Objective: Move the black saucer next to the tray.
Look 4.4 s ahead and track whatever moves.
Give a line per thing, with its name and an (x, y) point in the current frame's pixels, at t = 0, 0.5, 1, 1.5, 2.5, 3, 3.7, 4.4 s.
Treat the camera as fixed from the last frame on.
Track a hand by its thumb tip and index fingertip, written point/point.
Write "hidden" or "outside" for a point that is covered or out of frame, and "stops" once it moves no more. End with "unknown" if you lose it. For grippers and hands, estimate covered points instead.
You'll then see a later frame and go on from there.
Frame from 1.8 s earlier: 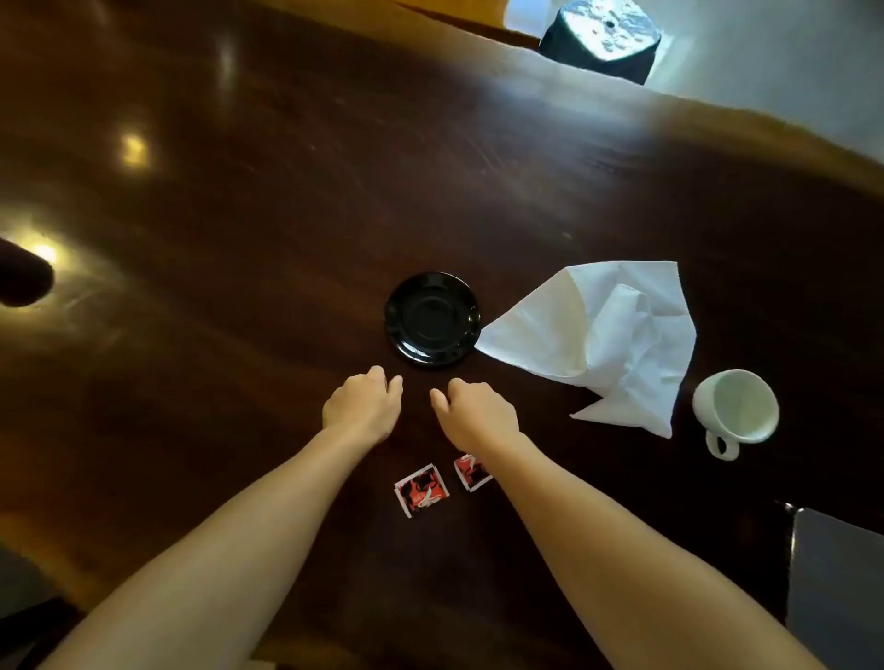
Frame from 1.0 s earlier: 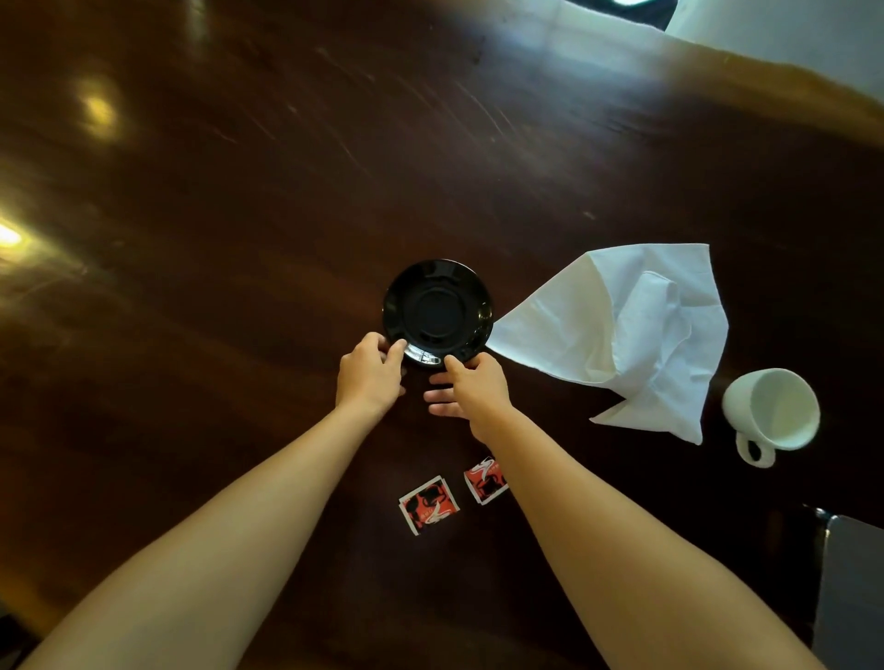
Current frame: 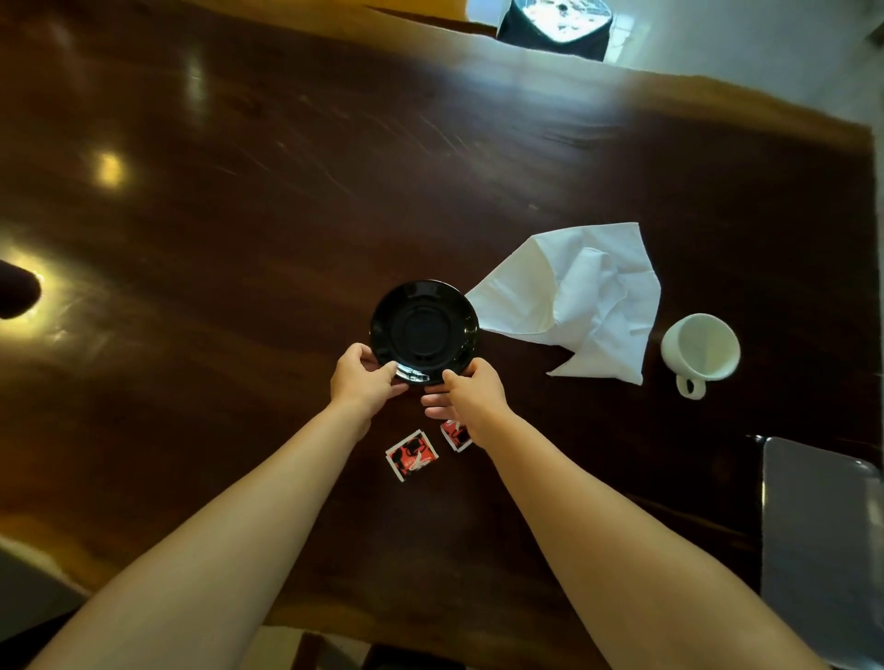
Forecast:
black saucer: (424, 332) (558, 392) (718, 466) (752, 512) (705, 524) (700, 516) (705, 517) (709, 508)
left hand: (391, 366)/(385, 358) (516, 426)/(512, 420) (661, 488)/(659, 480) (701, 532)/(686, 514) (658, 543)/(654, 533) (657, 537)/(648, 523) (657, 535)/(643, 518) (653, 531)/(644, 517)
right hand: (446, 374)/(447, 370) (576, 438)/(579, 423) (730, 514)/(735, 506) (760, 560)/(754, 547) (719, 571)/(712, 559) (713, 567)/(713, 554) (724, 567)/(716, 564) (768, 577)/(764, 566)

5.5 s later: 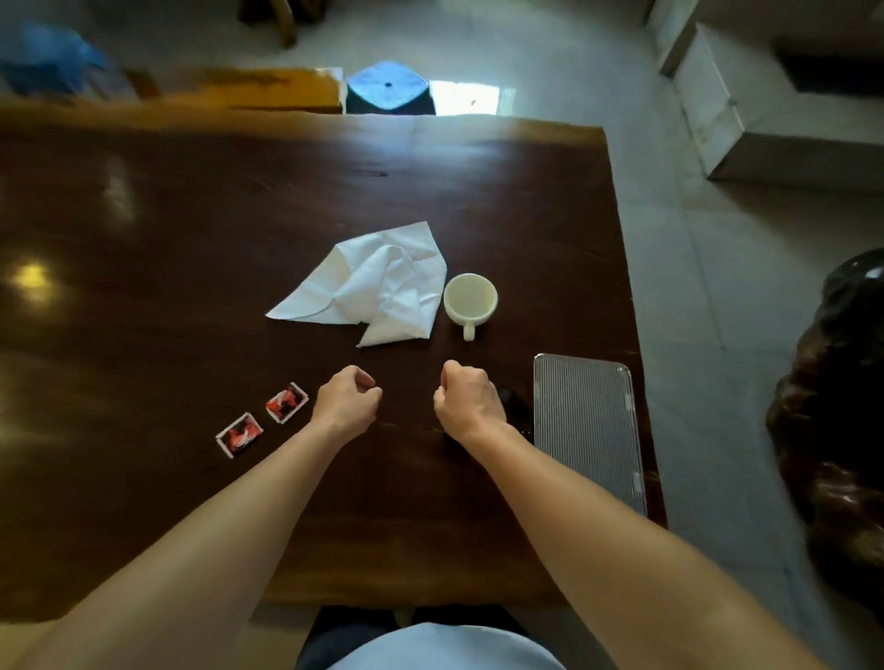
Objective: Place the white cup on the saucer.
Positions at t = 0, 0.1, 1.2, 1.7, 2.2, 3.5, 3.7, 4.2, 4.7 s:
white cup: (470, 300) (470, 300) (470, 300) (470, 300) (470, 298) (467, 368) (470, 395) (486, 415) (496, 432)
left hand: (378, 386)/(374, 382) (357, 378)/(357, 378) (334, 296)/(340, 298) (426, 302)/(426, 286) (451, 319)/(455, 283) (458, 410)/(456, 351) (460, 438)/(456, 376) (473, 455)/(472, 397) (491, 464)/(481, 408)
right hand: (442, 384)/(447, 387) (426, 374)/(433, 377) (381, 288)/(387, 290) (500, 292)/(505, 276) (487, 292)/(485, 289) (490, 363)/(478, 352) (499, 391)/(485, 379) (516, 415)/(501, 399) (525, 436)/(517, 418)

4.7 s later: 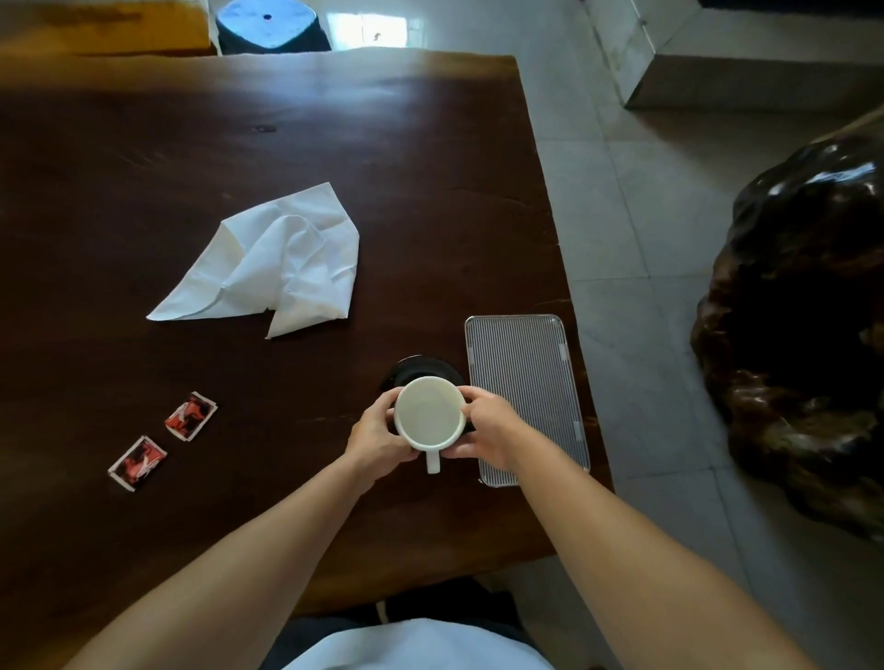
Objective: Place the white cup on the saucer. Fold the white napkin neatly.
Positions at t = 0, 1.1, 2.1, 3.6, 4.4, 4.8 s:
left hand: (429, 448)/(412, 389) (423, 428)/(412, 375) (415, 426)/(404, 381) (236, 358)/(241, 361) (239, 280)/(231, 278) (248, 312)/(246, 310)
right hand: (461, 412)/(451, 395) (446, 385)/(447, 382) (437, 378)/(438, 380) (313, 349)/(322, 357) (269, 313)/(309, 305) (303, 324)/(304, 323)

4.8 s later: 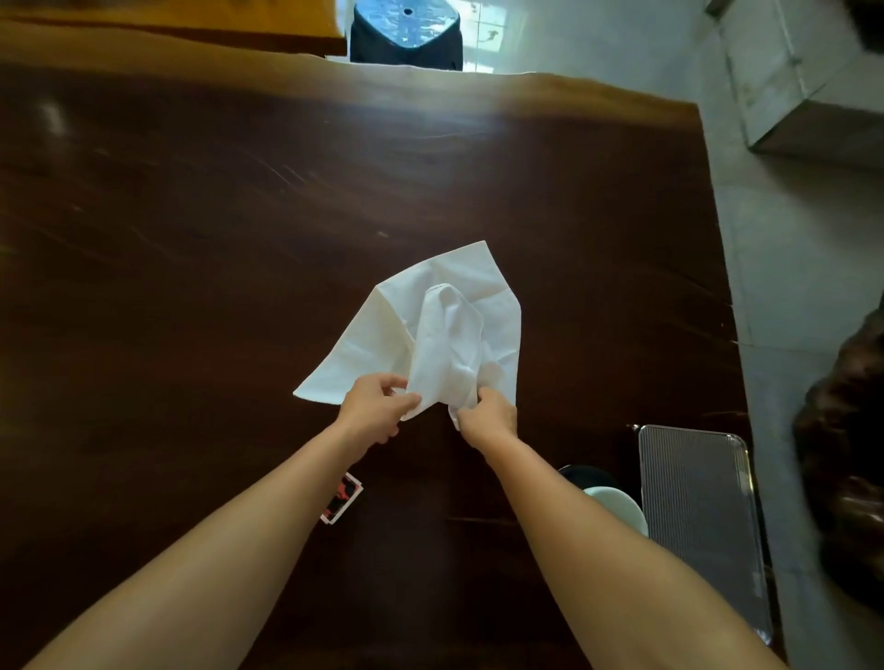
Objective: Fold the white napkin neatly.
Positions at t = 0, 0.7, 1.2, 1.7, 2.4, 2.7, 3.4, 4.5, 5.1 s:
white cloth napkin: (430, 333) (424, 451) (461, 496) (439, 483) (371, 272) (375, 436) (384, 528) (382, 458) (387, 452)
left hand: (418, 395)/(409, 386) (480, 464)/(473, 449) (276, 597)/(297, 605) (80, 618)/(142, 579) unknown
right hand: (465, 409)/(464, 406) (526, 452)/(494, 462) (731, 462)/(666, 460) (780, 440)/(723, 438) outside (676, 482)/(635, 480) (587, 525)/(562, 534) (481, 352)/(476, 358) (480, 339)/(487, 349)

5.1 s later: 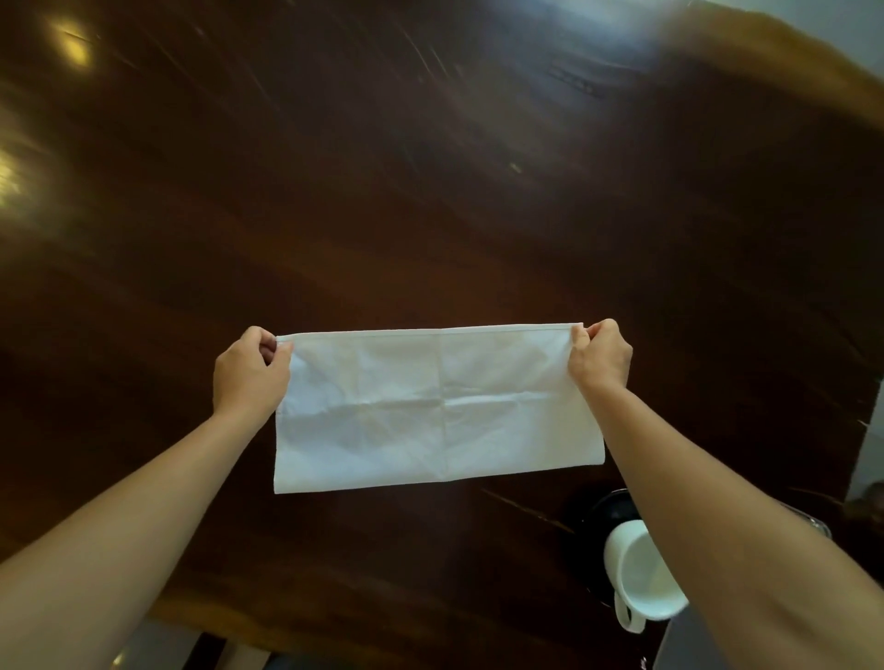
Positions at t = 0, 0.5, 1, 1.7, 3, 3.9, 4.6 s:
white cloth napkin: (442, 403) (448, 401) (446, 403) (445, 432) (362, 424) stops
left hand: (285, 340)/(278, 351) (299, 398)/(280, 412) (309, 478)/(290, 478) (342, 539)/(336, 487) (301, 395)/(284, 391) (332, 424)/(308, 373) (293, 380)/(296, 358)
right hand: (583, 323)/(586, 336) (569, 365)/(608, 355) (597, 448)/(605, 438) (606, 443)/(610, 428) (416, 480)/(441, 445) (385, 404)/(415, 348) (433, 362)/(415, 363)

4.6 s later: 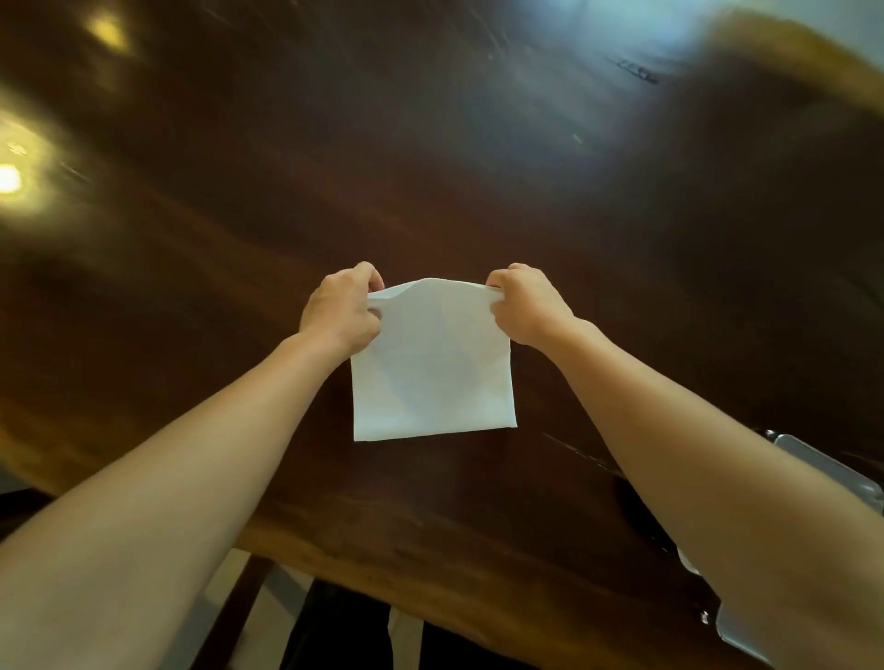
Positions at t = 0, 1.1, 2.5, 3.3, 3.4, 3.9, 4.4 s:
white cloth napkin: (434, 359) (432, 380) (435, 372) (430, 375) (431, 384) (433, 415) (421, 445)
left hand: (372, 313)/(377, 292) (354, 409)/(365, 400) (403, 374)/(386, 328) (389, 363)/(382, 324) (382, 361)/(373, 336) (365, 358)/(384, 387) (360, 378)/(347, 405)
right hand: (508, 301)/(490, 302) (521, 408)/(500, 396) (470, 365)/(489, 322) (482, 351)/(498, 337) (487, 352)/(498, 338) (509, 379)/(495, 385) (509, 413)/(499, 431)

